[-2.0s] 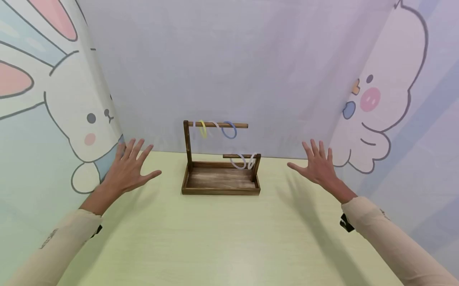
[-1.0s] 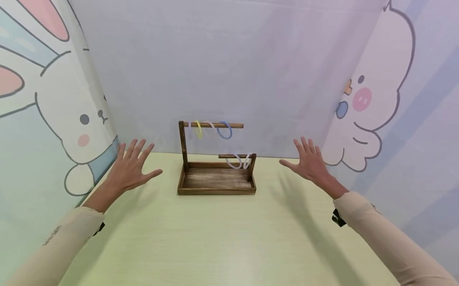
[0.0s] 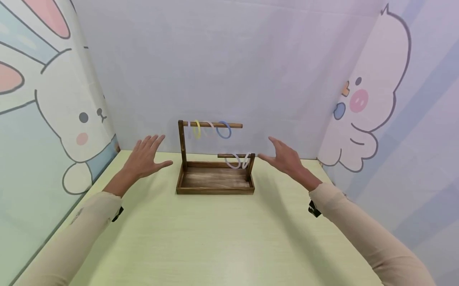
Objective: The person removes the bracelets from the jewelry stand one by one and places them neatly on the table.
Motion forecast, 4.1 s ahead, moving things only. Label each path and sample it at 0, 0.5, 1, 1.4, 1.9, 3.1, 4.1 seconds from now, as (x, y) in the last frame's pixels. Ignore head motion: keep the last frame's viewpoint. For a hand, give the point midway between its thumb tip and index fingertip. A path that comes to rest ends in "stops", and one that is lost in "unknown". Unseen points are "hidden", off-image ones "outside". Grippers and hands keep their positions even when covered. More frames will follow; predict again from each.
left hand: (165, 150) (169, 144) (172, 137) (175, 134) (178, 129) stops
right hand: (265, 147) (251, 143) (241, 142) (236, 140) (231, 136) (227, 132) (233, 132)

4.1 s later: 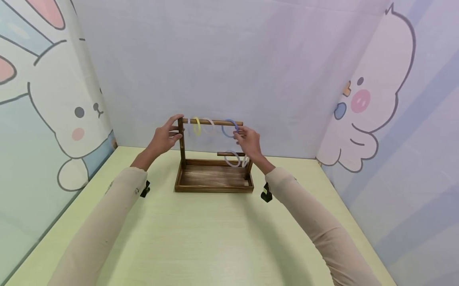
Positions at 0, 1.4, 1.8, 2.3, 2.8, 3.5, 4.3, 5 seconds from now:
blue bracelet: (229, 128) (243, 129) (247, 131) (247, 136) (239, 137) (223, 145) (202, 162) (192, 176)
right hand: (234, 131) (248, 130) (253, 131) (253, 135) (246, 137) (230, 144) (207, 161) (198, 175)

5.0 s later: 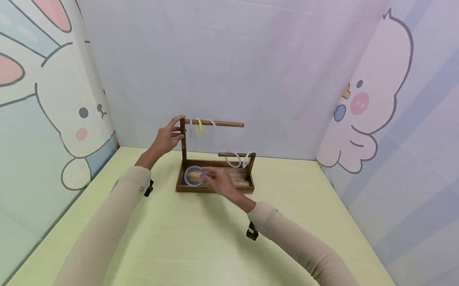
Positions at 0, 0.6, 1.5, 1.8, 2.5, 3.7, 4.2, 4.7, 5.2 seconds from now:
blue bracelet: (194, 176) (188, 187) (183, 197) (182, 199) stops
right hand: (200, 175) (193, 185) (187, 196) (187, 197) (188, 199) (189, 199) (190, 199) (194, 196) (197, 187)

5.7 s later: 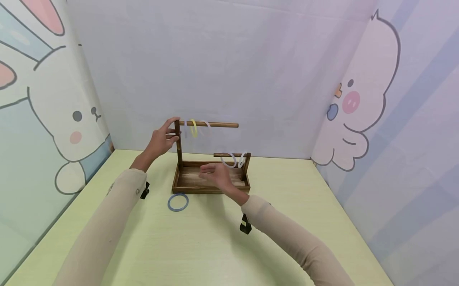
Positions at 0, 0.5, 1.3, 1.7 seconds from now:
right hand: (198, 173) (206, 154) (210, 142) (210, 135)

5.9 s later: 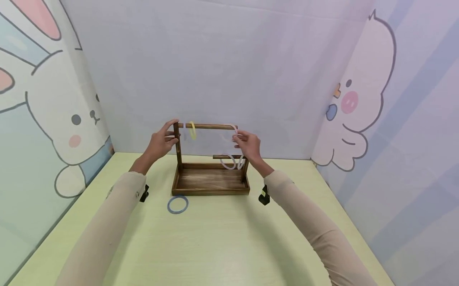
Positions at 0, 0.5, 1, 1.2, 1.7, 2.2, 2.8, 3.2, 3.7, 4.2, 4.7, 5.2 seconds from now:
pale pink bracelet: (229, 133) (234, 133) (238, 133) (240, 133) (242, 137) (238, 142) (228, 147) (223, 153) (214, 162) (208, 172) (203, 184) (200, 194)
right hand: (235, 134) (239, 133) (244, 133) (245, 134) (246, 138) (243, 141) (234, 147) (229, 152) (221, 162) (214, 171) (209, 183) (206, 193)

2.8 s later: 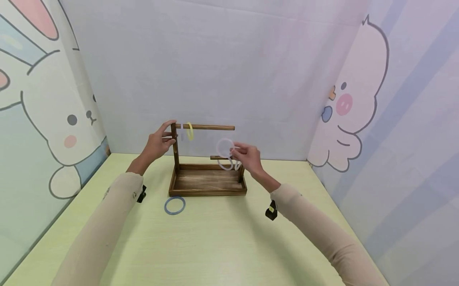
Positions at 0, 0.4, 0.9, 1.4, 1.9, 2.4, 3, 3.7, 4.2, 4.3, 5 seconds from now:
pale pink bracelet: (226, 148) (221, 153) (212, 163) (206, 172) (201, 184) (198, 195) (195, 202) stops
right hand: (231, 148) (227, 153) (218, 162) (212, 172) (207, 184) (203, 193) (200, 200) stops

